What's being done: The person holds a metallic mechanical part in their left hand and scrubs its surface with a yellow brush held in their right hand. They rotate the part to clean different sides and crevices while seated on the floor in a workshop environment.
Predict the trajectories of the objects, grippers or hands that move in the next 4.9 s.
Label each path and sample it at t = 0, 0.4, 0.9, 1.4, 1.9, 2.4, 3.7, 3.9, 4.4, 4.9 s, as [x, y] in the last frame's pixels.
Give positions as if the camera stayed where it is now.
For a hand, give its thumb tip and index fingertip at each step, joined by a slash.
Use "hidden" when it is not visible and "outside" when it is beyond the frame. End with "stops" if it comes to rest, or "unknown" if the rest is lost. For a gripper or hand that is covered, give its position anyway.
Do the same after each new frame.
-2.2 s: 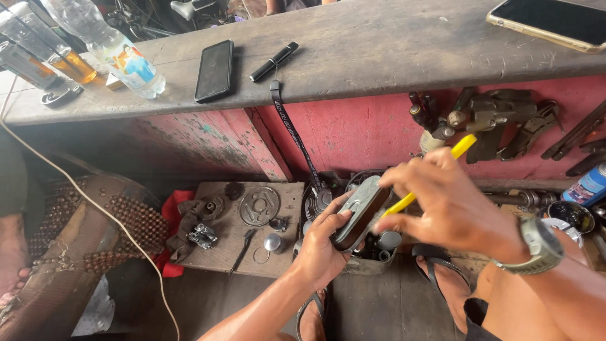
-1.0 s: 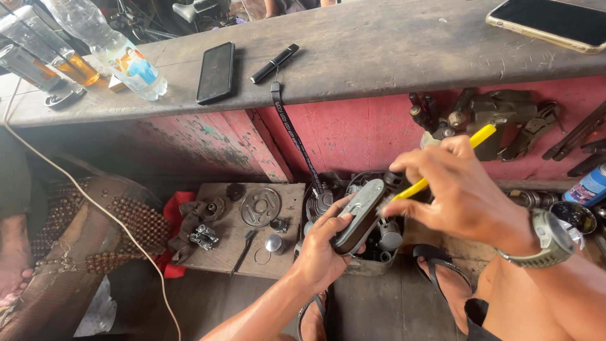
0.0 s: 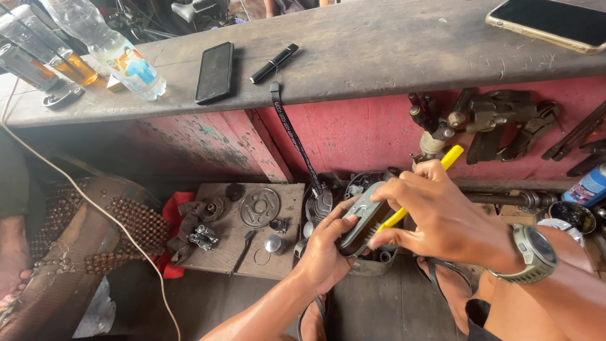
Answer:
oval metal air filter part: [363, 219] [362, 219] [362, 218] [359, 214] [360, 213] [357, 213] [354, 209] [357, 212] [355, 210] [353, 208]
yellow-handled brush: [415, 199] [420, 192] [427, 185] [442, 162] [430, 176] [407, 201] [402, 205] [426, 178] [402, 203] [401, 205]
left hand: [354, 218]/[364, 199] [351, 218]/[362, 197] [353, 217]/[363, 197] [348, 215]/[357, 193] [347, 215]/[357, 194] [346, 214]/[355, 194] [347, 210]/[353, 193] [343, 212]/[353, 194] [345, 212]/[353, 192] [341, 208]/[348, 191]
right hand: [372, 248]/[378, 201] [374, 234]/[382, 194] [384, 234]/[386, 184] [395, 208]/[405, 154] [384, 221]/[386, 172] [366, 253]/[367, 205] [359, 260]/[359, 217] [378, 226]/[384, 177] [357, 260]/[357, 214] [359, 260]/[358, 214]

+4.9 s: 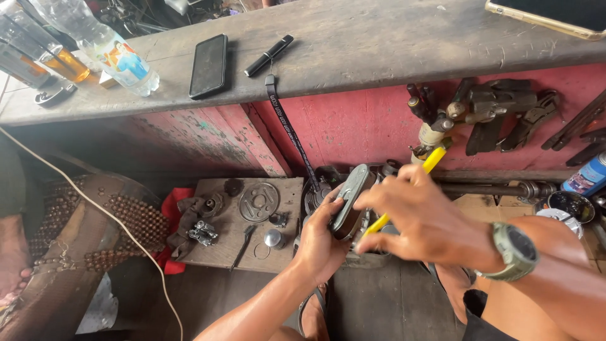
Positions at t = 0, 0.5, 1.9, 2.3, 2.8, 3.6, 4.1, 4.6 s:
yellow-handled brush: [401, 198] [408, 186] [404, 195] [405, 193] [400, 202] [396, 204] [403, 193] [414, 180]
right hand: [358, 253]/[358, 207] [366, 231]/[366, 182] [358, 246]/[360, 200] [360, 243]/[363, 195] [355, 255]/[357, 208] [354, 253]/[356, 208] [362, 243]/[362, 191] [370, 225]/[373, 175]

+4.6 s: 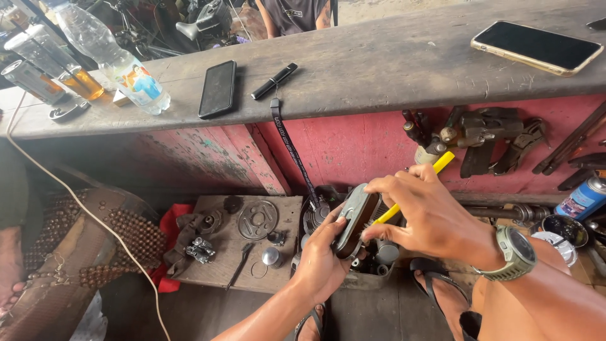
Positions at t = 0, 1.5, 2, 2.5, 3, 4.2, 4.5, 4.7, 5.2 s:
oval metal air filter part: [355, 220] [350, 220] [352, 217] [351, 219] [348, 222] [324, 226] [324, 228] [332, 231] [342, 232]
yellow-handled brush: [406, 197] [398, 203] [422, 194] [388, 221] [394, 206] [369, 217] [372, 211] [369, 232] [387, 215]
left hand: [343, 220]/[354, 202] [340, 220]/[349, 201] [340, 217]/[351, 198] [344, 217]/[351, 195] [337, 221]/[346, 200] [313, 225]/[321, 206] [313, 228]/[320, 210] [321, 231]/[330, 211] [330, 232]/[340, 214]
right hand: [366, 240]/[369, 192] [358, 245]/[358, 198] [384, 230]/[486, 126] [354, 272]/[349, 194] [359, 252]/[356, 177] [356, 242]/[354, 232] [354, 231]/[352, 227] [349, 254]/[344, 252] [366, 238]/[363, 235]

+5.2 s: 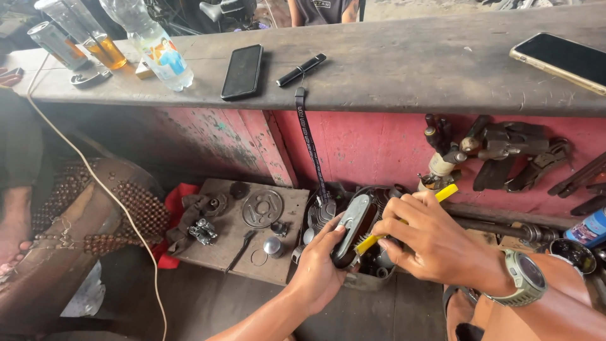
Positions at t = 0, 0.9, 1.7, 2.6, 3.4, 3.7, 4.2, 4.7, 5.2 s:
oval metal air filter part: [354, 230] [347, 229] [353, 224] [357, 224] [349, 222] [350, 221] [352, 221] [349, 223] [334, 228]
yellow-handled brush: [405, 219] [389, 233] [398, 235] [414, 222] [402, 233] [410, 222] [399, 238] [407, 221] [380, 239]
left hand: [343, 229]/[353, 212] [336, 227]/[346, 211] [343, 221]/[353, 204] [346, 222]/[354, 206] [338, 221]/[348, 205] [339, 221]/[348, 204] [341, 221]/[351, 204] [338, 221]/[347, 205] [321, 224]/[329, 210]
right hand: [380, 240]/[377, 236] [366, 255]/[366, 252] [369, 254]/[373, 253] [382, 238]/[386, 236] [372, 251]/[374, 247] [378, 237]/[384, 237] [370, 257]/[377, 257] [375, 240]/[380, 237] [350, 260]/[356, 257]

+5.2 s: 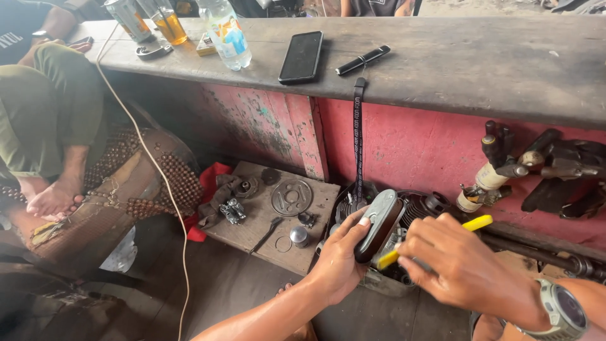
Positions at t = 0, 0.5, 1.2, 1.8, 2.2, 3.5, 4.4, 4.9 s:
yellow-handled brush: [434, 242] [447, 234] [446, 237] [440, 241] [441, 242] [439, 243] [446, 233] [444, 241]
left hand: [367, 219]/[374, 207] [373, 222]/[379, 208] [378, 214]/[383, 204] [375, 215]/[380, 206] [375, 216]/[381, 205] [376, 223]/[382, 209] stops
right hand: [399, 259]/[405, 257] [411, 252]/[414, 250] [413, 258]/[414, 254] [408, 262]/[409, 257] [410, 263]/[409, 258] [407, 262]/[408, 258] [414, 252]/[415, 249] [410, 262]/[411, 256]

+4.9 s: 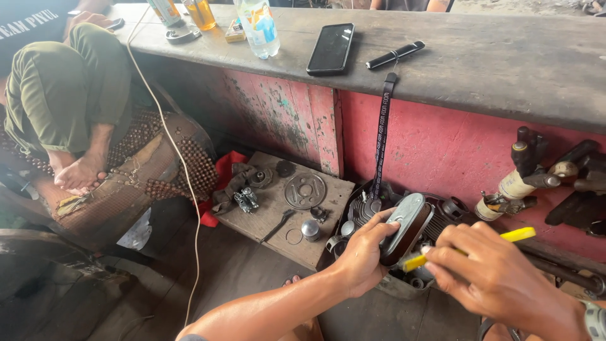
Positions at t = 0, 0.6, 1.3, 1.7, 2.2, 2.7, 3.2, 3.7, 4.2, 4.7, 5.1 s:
oval metal air filter part: [405, 229] [412, 230] [411, 233] [411, 232] [417, 232] stops
yellow-handled brush: [469, 249] [470, 256] [473, 246] [486, 237] [476, 253] [498, 239] [479, 255] [498, 238] [478, 255] [501, 235] [497, 239]
left hand: [396, 223]/[403, 210] [404, 223]/[409, 210] [403, 226]/[408, 214] [403, 224]/[409, 215] [408, 224]/[415, 214] stops
right hand: [430, 267]/[432, 261] [433, 268]/[436, 265] [433, 266]/[437, 261] [446, 256]/[447, 251] [437, 274]/[439, 269] [451, 256]/[456, 249] [435, 274]/[438, 269] [452, 255]/[456, 249] [438, 277]/[439, 270] [456, 250]/[458, 245] [450, 256]/[454, 250]

